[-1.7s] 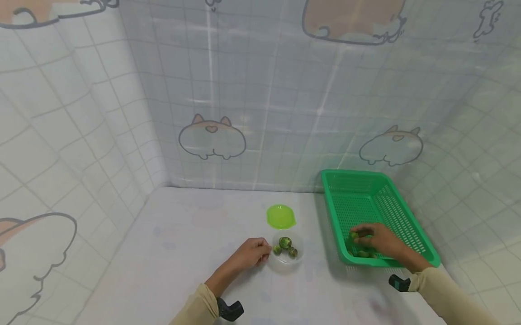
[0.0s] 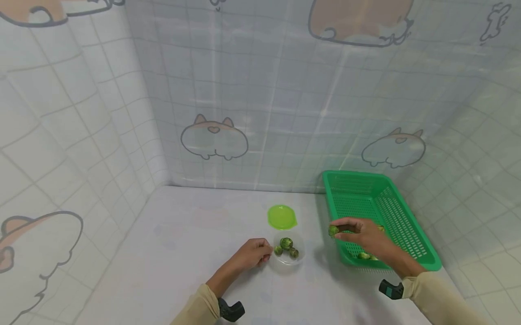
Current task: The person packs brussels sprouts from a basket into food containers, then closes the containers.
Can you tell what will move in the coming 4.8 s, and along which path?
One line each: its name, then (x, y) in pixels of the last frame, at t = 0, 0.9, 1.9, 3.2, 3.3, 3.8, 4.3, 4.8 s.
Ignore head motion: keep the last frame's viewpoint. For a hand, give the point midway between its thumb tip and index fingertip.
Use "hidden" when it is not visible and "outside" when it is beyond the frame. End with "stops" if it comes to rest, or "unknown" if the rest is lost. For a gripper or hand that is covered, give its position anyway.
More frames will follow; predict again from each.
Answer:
small green brussels sprout: (333, 231) (301, 243) (286, 250) (282, 255) stops
right hand: (328, 233) (294, 245) (278, 254) (274, 259) (274, 259) (275, 254) (288, 245) (313, 236)

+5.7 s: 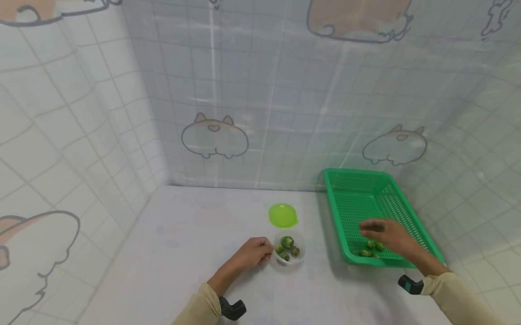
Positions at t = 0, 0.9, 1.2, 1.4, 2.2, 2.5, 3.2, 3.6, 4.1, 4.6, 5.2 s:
round bright green brussels sprout: (380, 246) (380, 245) (380, 243) (379, 242) (377, 239) (372, 235) (362, 228) (355, 227) (343, 229) (336, 227) (314, 234)
right hand: (356, 232) (378, 245) (377, 245) (375, 243) (372, 241) (366, 237) (358, 230) (351, 229) (338, 231) (332, 231) (308, 237)

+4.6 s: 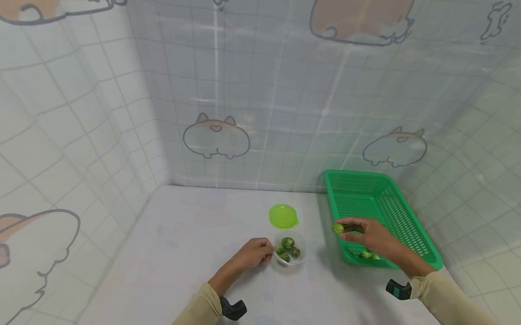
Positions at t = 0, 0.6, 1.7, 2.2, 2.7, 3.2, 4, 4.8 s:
round bright green brussels sprout: (338, 228) (315, 235) (289, 253) (289, 256) (290, 257) stops
right hand: (334, 232) (310, 238) (283, 257) (282, 261) (283, 257) (289, 251) (325, 236) (364, 240)

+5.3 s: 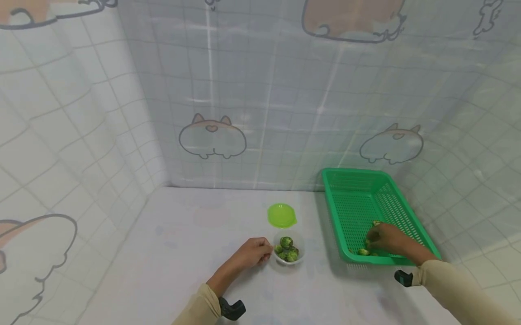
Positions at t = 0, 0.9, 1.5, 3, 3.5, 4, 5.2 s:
tiny pale green brussels sprout: (368, 243) (367, 240) (362, 235) (318, 234) (291, 238) (283, 246) (283, 251)
right hand: (362, 245) (360, 242) (355, 237) (312, 236) (284, 241) (276, 248) (275, 255)

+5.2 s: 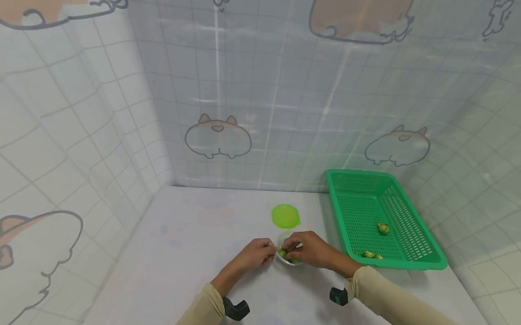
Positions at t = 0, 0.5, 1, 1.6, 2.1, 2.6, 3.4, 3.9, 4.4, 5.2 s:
large yellowish leafy brussels sprout: (383, 228) (383, 228) (383, 228) (383, 228) (383, 228) (383, 228) (382, 225) (381, 223) (373, 214) (350, 207)
right hand: (279, 256) (291, 246) (327, 224) (367, 213) (380, 217) (378, 222) (376, 226) (376, 224) (367, 217) (344, 208)

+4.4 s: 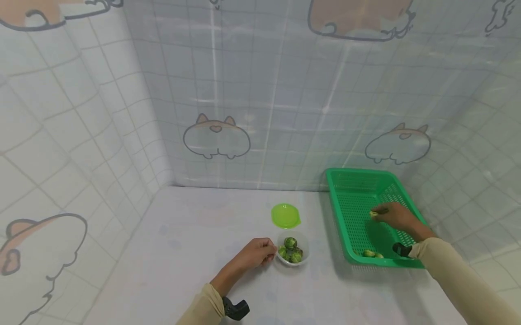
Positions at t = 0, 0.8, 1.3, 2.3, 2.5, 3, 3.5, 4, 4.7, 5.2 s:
large yellowish leafy brussels sprout: (374, 214) (350, 207) (319, 213) (286, 238) (284, 243) (285, 245) (291, 248) stops
right hand: (367, 216) (344, 207) (311, 215) (276, 242) (274, 245) (274, 247) (285, 237) (315, 222) (362, 225) (363, 242)

